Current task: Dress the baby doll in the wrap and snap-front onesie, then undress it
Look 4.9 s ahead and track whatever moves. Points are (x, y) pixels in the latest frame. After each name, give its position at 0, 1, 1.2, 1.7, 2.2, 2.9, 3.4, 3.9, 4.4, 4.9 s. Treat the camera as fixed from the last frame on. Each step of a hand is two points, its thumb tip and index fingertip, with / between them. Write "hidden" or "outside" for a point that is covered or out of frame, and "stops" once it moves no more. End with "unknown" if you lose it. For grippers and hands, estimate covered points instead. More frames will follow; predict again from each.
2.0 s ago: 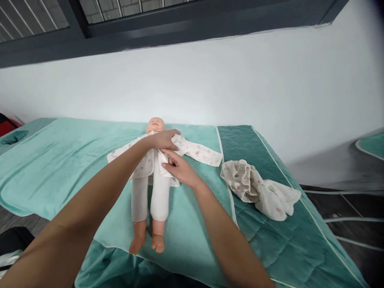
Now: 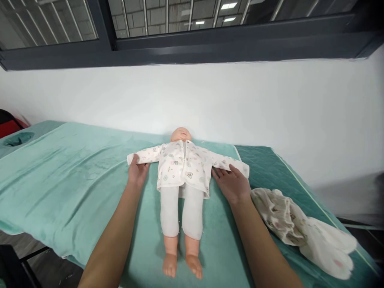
white printed baby pants: (301, 230) (301, 230) (301, 230) (280, 211) (210, 226) (187, 249) hidden hidden hidden outside
white printed snap-front baby top: (184, 165) (185, 168) (164, 193) stops
left hand: (138, 154)/(141, 151) (132, 155)/(130, 152) (133, 160)/(125, 154) (141, 189)/(148, 181) (181, 218)/(178, 186) (147, 224)/(147, 209) unknown
right hand: (228, 166)/(227, 163) (242, 182)/(253, 168) (259, 203)/(272, 190) (284, 214)/(285, 207) (219, 241)/(219, 199) (221, 248)/(225, 224) unknown

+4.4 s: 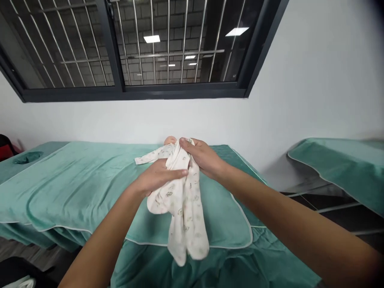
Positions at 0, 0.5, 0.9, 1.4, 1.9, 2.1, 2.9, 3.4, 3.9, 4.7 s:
white printed baby pants: (181, 196) (181, 185) (180, 190) (180, 195) (180, 194) (182, 191) (183, 184) (185, 186) (188, 207) (188, 195)
left hand: (185, 164)/(186, 163) (183, 169)/(179, 176) (182, 169)/(179, 172) (190, 179)/(184, 183) (180, 165)/(184, 165) (186, 178)/(188, 172) (185, 168)/(187, 167) (190, 172)/(194, 183) (191, 196)/(193, 196) (194, 190)/(195, 185)
right hand: (180, 139)/(183, 151) (187, 157)/(188, 168) (183, 163)/(182, 175) (183, 154)/(181, 160) (179, 162)/(177, 163) (184, 154)/(180, 153) (187, 162)/(182, 161) (192, 163)/(190, 160) (193, 200)/(190, 196) (193, 185)/(198, 178)

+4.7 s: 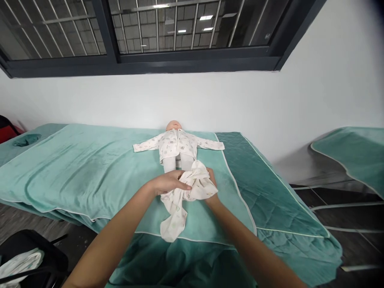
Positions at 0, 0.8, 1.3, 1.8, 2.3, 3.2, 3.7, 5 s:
white printed baby pants: (187, 190) (197, 176) (195, 172) (189, 165) (183, 165) stops
left hand: (193, 188)/(196, 181) (196, 179)/(195, 173) (179, 156)/(181, 153) (179, 149)/(182, 146) (179, 152)/(177, 148) (174, 149)/(170, 151) (183, 153)/(179, 151) (174, 147)/(171, 150)

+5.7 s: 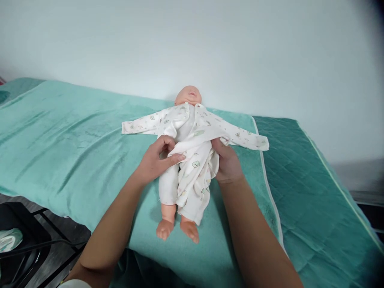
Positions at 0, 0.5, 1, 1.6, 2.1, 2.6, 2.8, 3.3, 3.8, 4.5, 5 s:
white printed baby pants: (196, 174) (189, 176) (186, 180) (182, 191) (184, 222) (175, 220) (172, 219) (177, 221) stops
left hand: (185, 157)/(174, 152) (171, 155)/(173, 137) (187, 167)/(184, 137) (164, 172)/(160, 180) (165, 241)/(163, 244) (142, 235)/(141, 232) (139, 228)/(138, 231) (151, 233)/(153, 235) (154, 209)/(160, 195) (149, 203)/(156, 191) (178, 239)/(163, 207)
right hand: (211, 137)/(199, 128) (196, 143)/(186, 139) (177, 155)/(173, 156) (169, 177)/(170, 167) (180, 199)/(175, 195) (173, 206)/(175, 200) (168, 206)/(175, 199) (171, 204)/(177, 199) (161, 208)/(173, 201) (158, 210)/(170, 197) (162, 204)/(170, 196)

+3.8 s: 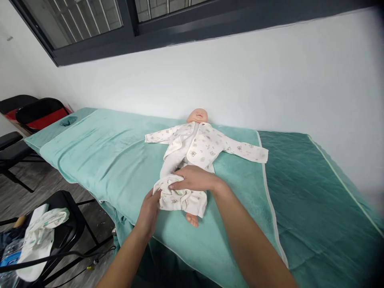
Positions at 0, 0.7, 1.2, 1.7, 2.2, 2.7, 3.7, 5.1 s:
left hand: (164, 187)/(169, 182) (161, 182)/(167, 180) (178, 205)/(171, 190) (178, 194)/(168, 183) (171, 204)/(172, 193) (159, 207)/(159, 194) (156, 209)/(159, 200) (165, 183)/(166, 177)
right hand: (168, 186)/(178, 187) (167, 190)/(177, 186) (170, 188)/(177, 186) (173, 191)/(179, 188) (175, 191)/(179, 186) (178, 191)/(182, 188) (175, 191)/(182, 189) (171, 193)/(171, 185)

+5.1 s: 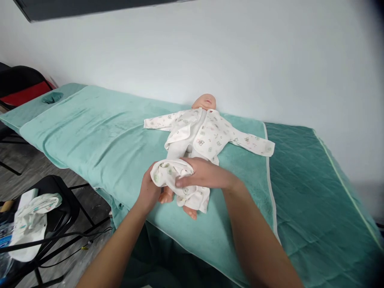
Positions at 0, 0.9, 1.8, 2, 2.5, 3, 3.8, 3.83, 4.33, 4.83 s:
white printed baby pants: (182, 183) (189, 179) (189, 176) (190, 175) (187, 176) (185, 179) (188, 177) (189, 177) stops
left hand: (169, 174)/(169, 167) (176, 166)/(169, 182) (181, 158)/(182, 149) (185, 160)/(186, 151) (180, 154)/(183, 149) (180, 152)/(182, 150) (175, 151)/(179, 151) (174, 151)/(179, 151) (185, 174)/(179, 148) (177, 174)/(180, 157)
right hand: (176, 186)/(176, 177) (179, 163)/(173, 163) (185, 155)/(180, 151) (189, 152)/(184, 147) (181, 169)/(177, 165) (176, 176)/(173, 170) (180, 171)/(172, 165) (179, 176)/(172, 167) (180, 166)/(173, 160) (191, 163)/(183, 161)

